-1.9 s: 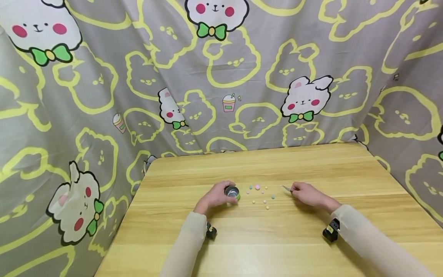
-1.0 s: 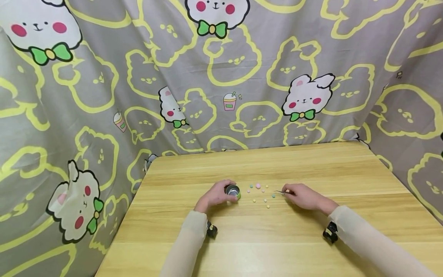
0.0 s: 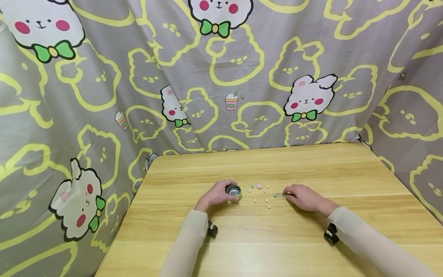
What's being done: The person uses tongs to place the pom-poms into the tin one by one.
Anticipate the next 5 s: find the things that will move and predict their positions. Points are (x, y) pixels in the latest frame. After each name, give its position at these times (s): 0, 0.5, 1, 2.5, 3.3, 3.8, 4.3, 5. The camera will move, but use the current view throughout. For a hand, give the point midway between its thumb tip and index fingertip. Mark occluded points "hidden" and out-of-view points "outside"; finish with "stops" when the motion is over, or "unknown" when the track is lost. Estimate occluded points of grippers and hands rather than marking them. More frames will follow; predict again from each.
metal tweezers (tongs): (287, 195) (287, 194) (287, 195) (283, 191) (271, 186) (259, 185) (251, 186) (246, 187)
teal pom-pom: (275, 195) (275, 196) (274, 196) (271, 192) (259, 187) (247, 186) (240, 188) (236, 189)
right hand: (285, 197) (285, 197) (286, 197) (281, 194) (267, 188) (256, 187) (249, 189) (245, 190)

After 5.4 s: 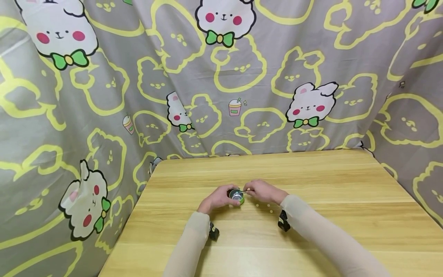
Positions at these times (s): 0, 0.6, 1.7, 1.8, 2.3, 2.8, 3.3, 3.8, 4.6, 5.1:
metal tweezers (tongs): (247, 191) (245, 190) (274, 184) (277, 184) (281, 188) stops
right hand: (246, 194) (244, 193) (271, 186) (274, 186) (279, 189) stops

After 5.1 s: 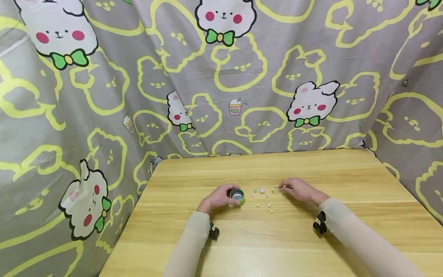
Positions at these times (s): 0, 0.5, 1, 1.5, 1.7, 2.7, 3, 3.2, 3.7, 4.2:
metal tweezers (tongs): (284, 187) (278, 186) (271, 184) (263, 182) (258, 183) (249, 188) (248, 190) (248, 191) (249, 189) (265, 189)
yellow pom-pom: (273, 189) (266, 186) (260, 184) (252, 183) (247, 184) (239, 191) (238, 194) (238, 195) hidden hidden
right hand: (281, 190) (276, 188) (270, 185) (261, 184) (256, 186) (247, 192) (246, 194) (246, 194) (248, 191) (263, 192)

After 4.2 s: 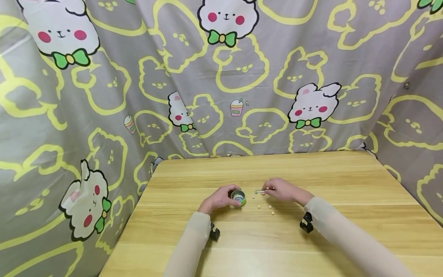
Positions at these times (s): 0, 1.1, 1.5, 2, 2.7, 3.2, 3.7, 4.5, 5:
metal tweezers (tongs): (267, 191) (280, 202) (280, 203) (282, 204) (282, 200) (278, 196) (272, 193) (263, 190) (254, 191)
pale cream pom-pom: (270, 207) (270, 207) (270, 207) (271, 207) (271, 201) (267, 198) (260, 195) (251, 192) (243, 193)
right hand: (265, 193) (278, 204) (278, 206) (279, 207) (280, 202) (276, 199) (270, 195) (260, 193) (253, 194)

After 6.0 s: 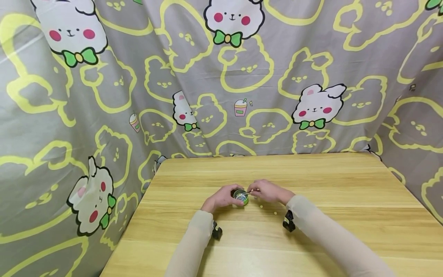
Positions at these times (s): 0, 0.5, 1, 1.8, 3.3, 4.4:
metal tweezers (tongs): (251, 192) (249, 191) (250, 191) (260, 190) (286, 202) (287, 209)
right hand: (249, 195) (248, 195) (248, 194) (257, 193) (285, 205) (288, 213)

